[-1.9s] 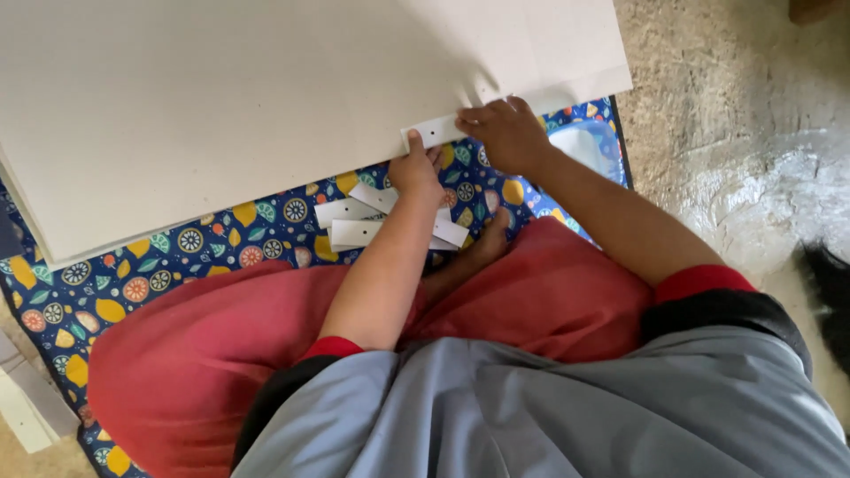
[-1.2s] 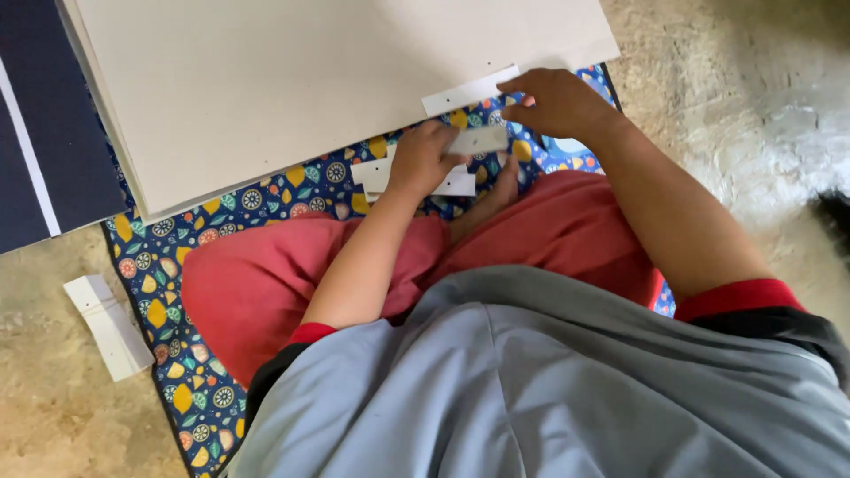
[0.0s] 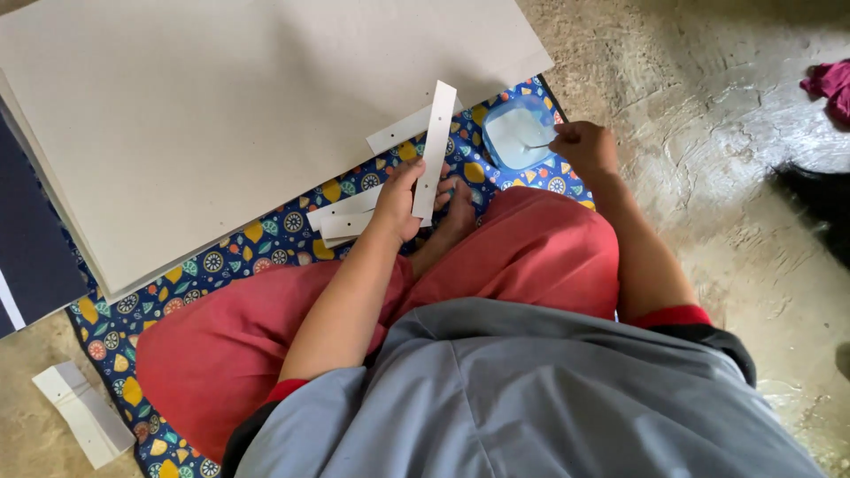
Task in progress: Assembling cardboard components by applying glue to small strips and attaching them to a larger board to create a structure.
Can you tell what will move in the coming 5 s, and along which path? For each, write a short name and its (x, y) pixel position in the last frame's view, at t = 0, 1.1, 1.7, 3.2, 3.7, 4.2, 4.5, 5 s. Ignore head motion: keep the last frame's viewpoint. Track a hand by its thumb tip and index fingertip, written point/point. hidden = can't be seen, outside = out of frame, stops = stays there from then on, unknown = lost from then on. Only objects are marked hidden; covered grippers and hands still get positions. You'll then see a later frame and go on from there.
white cardboard strip with two holes: (434, 150) (439, 107) (431, 123) (442, 112) (448, 110) (428, 121) (423, 127) (414, 130)
thin glue brush: (538, 146) (573, 63) (515, 125) (513, 91) (474, 143) (469, 140) (476, 103) (481, 90)
left hand: (422, 157)/(424, 161) (418, 124)/(426, 115) (413, 134)/(419, 140) (417, 133)/(431, 109) (422, 135)/(436, 109) (404, 149)/(419, 119) (398, 149)/(417, 122) (384, 161)/(413, 127)
right hand: (550, 146)/(555, 130) (612, 62)/(614, 59) (531, 117)/(533, 115) (545, 84)/(557, 83) (477, 164)/(485, 175) (467, 175)/(473, 183) (494, 124)/(504, 125) (508, 115)/(529, 114)

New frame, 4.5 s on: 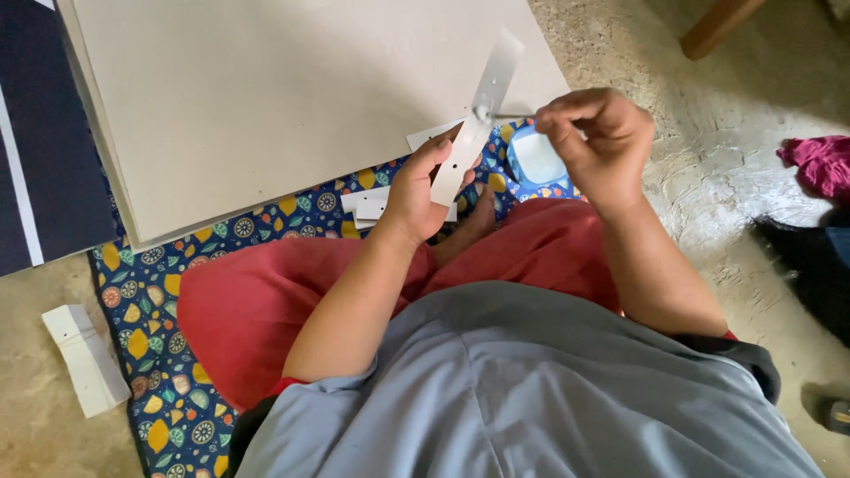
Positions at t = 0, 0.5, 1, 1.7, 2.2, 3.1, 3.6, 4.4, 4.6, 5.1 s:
white cardboard strip with two holes: (475, 122) (470, 122) (464, 118) (456, 123) (462, 122) (421, 150) (268, 178) (282, 159) stops
thin glue brush: (513, 117) (519, 107) (488, 142) (488, 136) (469, 161) (559, 162) (576, 170) stops
large pale cardboard sheet: (299, 86) (299, 86) (299, 86) (299, 86) (299, 86) (299, 86) (299, 86) (299, 86) (299, 86) (277, 123)
left hand: (449, 141)/(465, 123) (439, 146)/(463, 125) (437, 144)/(451, 123) (427, 146)/(443, 128) (430, 144)/(448, 125) (394, 184)/(387, 129) (243, 202)/(217, 202) (214, 237)/(201, 224) (209, 231)/(198, 211) (222, 233)/(205, 220)
right hand: (543, 118)/(551, 120) (557, 111)/(576, 110) (512, 143)/(521, 143) (522, 139)/(532, 136) (496, 159)/(500, 166) (573, 160)/(581, 148) (345, 174)/(307, 127) (319, 176)/(316, 150) (322, 182)/(318, 155) (316, 189)/(321, 165)

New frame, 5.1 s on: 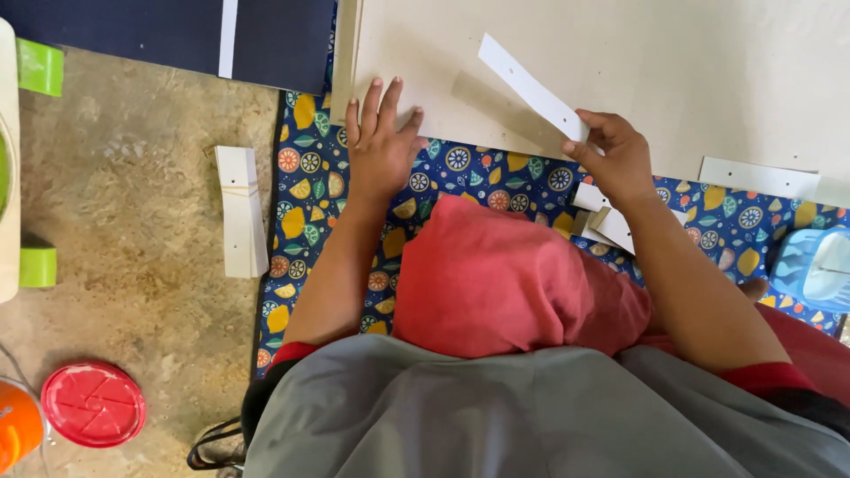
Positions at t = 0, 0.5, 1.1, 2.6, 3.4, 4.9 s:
white cardboard strip with two holes: (537, 93) (531, 108) (519, 115) (477, 98) (386, 74) (456, 104)
large pale cardboard sheet: (624, 66) (617, 69) (613, 65) (607, 60) (605, 49) (578, 56)
left hand: (429, 139)/(418, 114) (420, 153)/(422, 171) (437, 146)/(426, 146) (422, 135)/(420, 145) (430, 149)/(419, 130) (346, 152)/(341, 153)
right hand: (561, 146)/(580, 117) (558, 159)/(576, 130) (547, 165)/(563, 135) (509, 146)/(519, 121) (425, 131)/(428, 115) (493, 145)/(505, 110)

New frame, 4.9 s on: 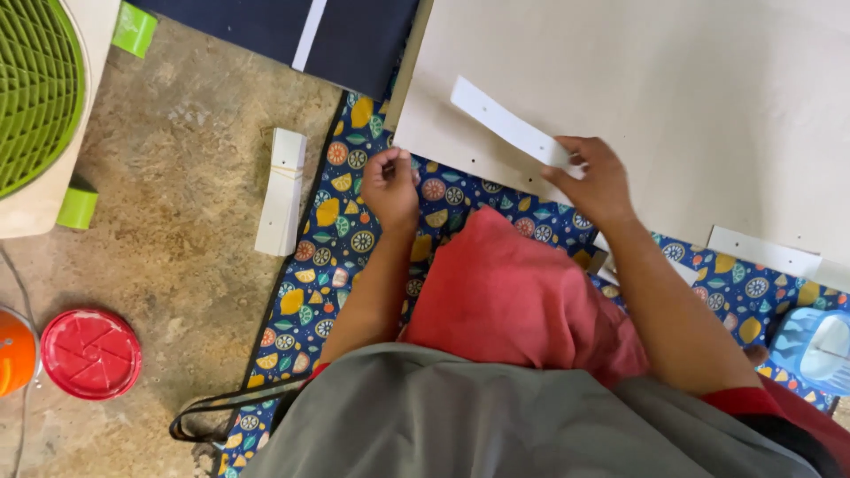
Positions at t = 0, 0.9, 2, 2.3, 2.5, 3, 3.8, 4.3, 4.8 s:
white cardboard strip with two holes: (514, 129) (506, 169) stops
left hand: (402, 153)/(397, 153) (462, 160)/(413, 158) stops
right hand: (542, 173)/(558, 143) (544, 199)/(553, 167) (542, 200)/(553, 166) (543, 198)/(550, 169) (544, 196)/(549, 167) (545, 193)/(547, 172) (543, 189)/(545, 173) (546, 186)/(534, 170) (526, 186)/(516, 163)

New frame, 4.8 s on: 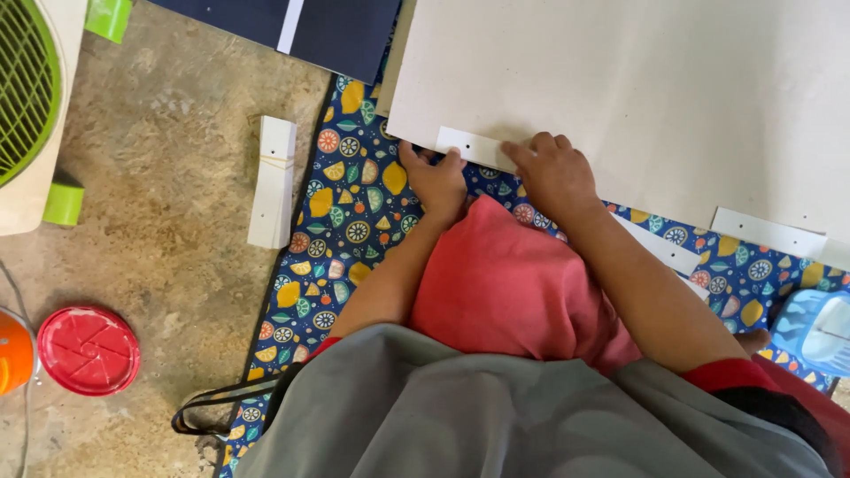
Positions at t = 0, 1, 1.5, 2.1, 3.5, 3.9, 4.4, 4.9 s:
right hand: (523, 170)/(512, 147) (502, 169)/(481, 151) (543, 166)/(524, 165) (543, 172)/(531, 167) (545, 168)/(547, 163) (550, 164)/(534, 157) (535, 180)/(548, 144) (537, 179)/(552, 147)

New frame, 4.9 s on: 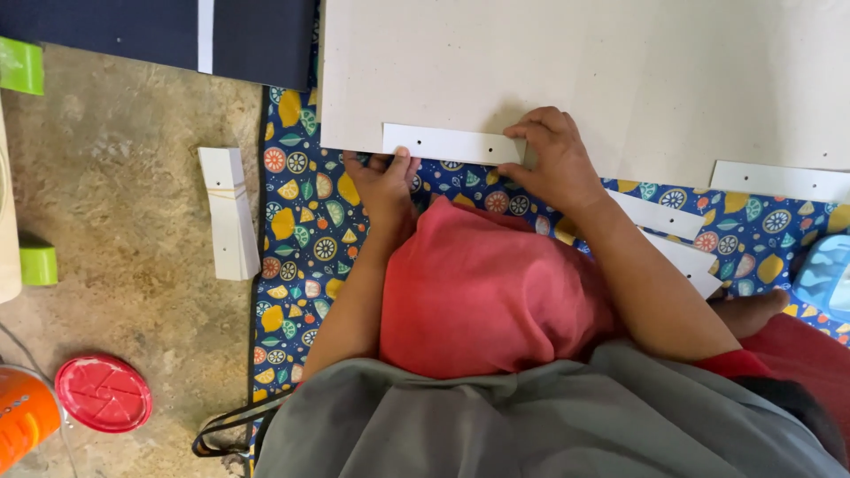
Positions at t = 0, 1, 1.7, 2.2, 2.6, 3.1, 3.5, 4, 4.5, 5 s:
left hand: (404, 148)/(344, 146) (405, 151)/(350, 148) (405, 154)/(347, 149) (404, 155)/(349, 149) (403, 154)/(349, 148) (408, 150)/(348, 146) (410, 149)/(349, 146) (399, 152)/(355, 147) (392, 155)/(341, 144) (392, 154)/(366, 146)
right hand: (500, 169)/(508, 133) (503, 167)/(510, 136) (506, 161)/(509, 140) (508, 161)/(512, 138) (506, 167)/(510, 137) (507, 164)/(510, 137) (509, 166)/(511, 139) (514, 172)/(517, 155) (499, 161)/(502, 143) (497, 142)/(475, 131)

